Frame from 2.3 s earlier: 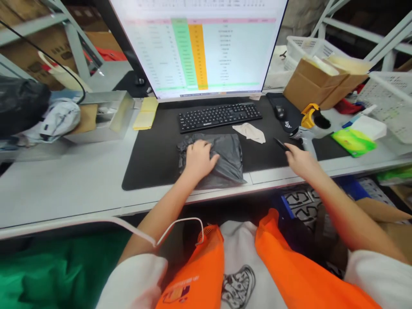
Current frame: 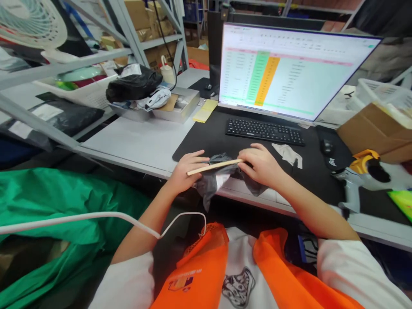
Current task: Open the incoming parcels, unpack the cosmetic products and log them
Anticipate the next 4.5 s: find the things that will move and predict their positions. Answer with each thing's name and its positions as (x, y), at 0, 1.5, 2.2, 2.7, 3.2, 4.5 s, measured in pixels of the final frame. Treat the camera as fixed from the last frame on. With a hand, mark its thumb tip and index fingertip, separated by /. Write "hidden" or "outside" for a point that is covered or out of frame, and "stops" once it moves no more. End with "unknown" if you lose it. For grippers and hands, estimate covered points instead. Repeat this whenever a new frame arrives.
dark gray plastic mailer bag: (218, 179) (351, 271) hidden hidden hidden hidden
flat cream cosmetic packet: (214, 167) hidden (396, 287) (348, 241) (308, 203) (219, 150)
gray barcode scanner: (351, 187) (351, 187) (351, 187) (351, 187) (351, 187) (329, 181)
right hand: (239, 164)/(236, 159) (384, 301)/(379, 296) outside unknown

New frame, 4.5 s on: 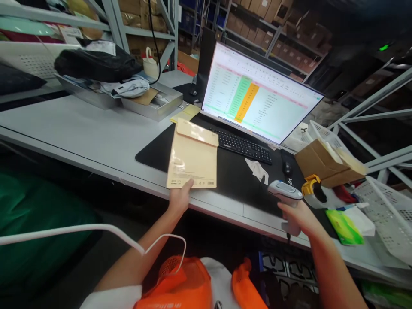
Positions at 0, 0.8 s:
flat cream cosmetic packet: (193, 156) (175, 163)
gray barcode scanner: (288, 197) (299, 196)
left hand: (193, 177)/(187, 169) (172, 176)/(166, 172)
right hand: (276, 201)/(277, 199) (250, 156)/(253, 154)

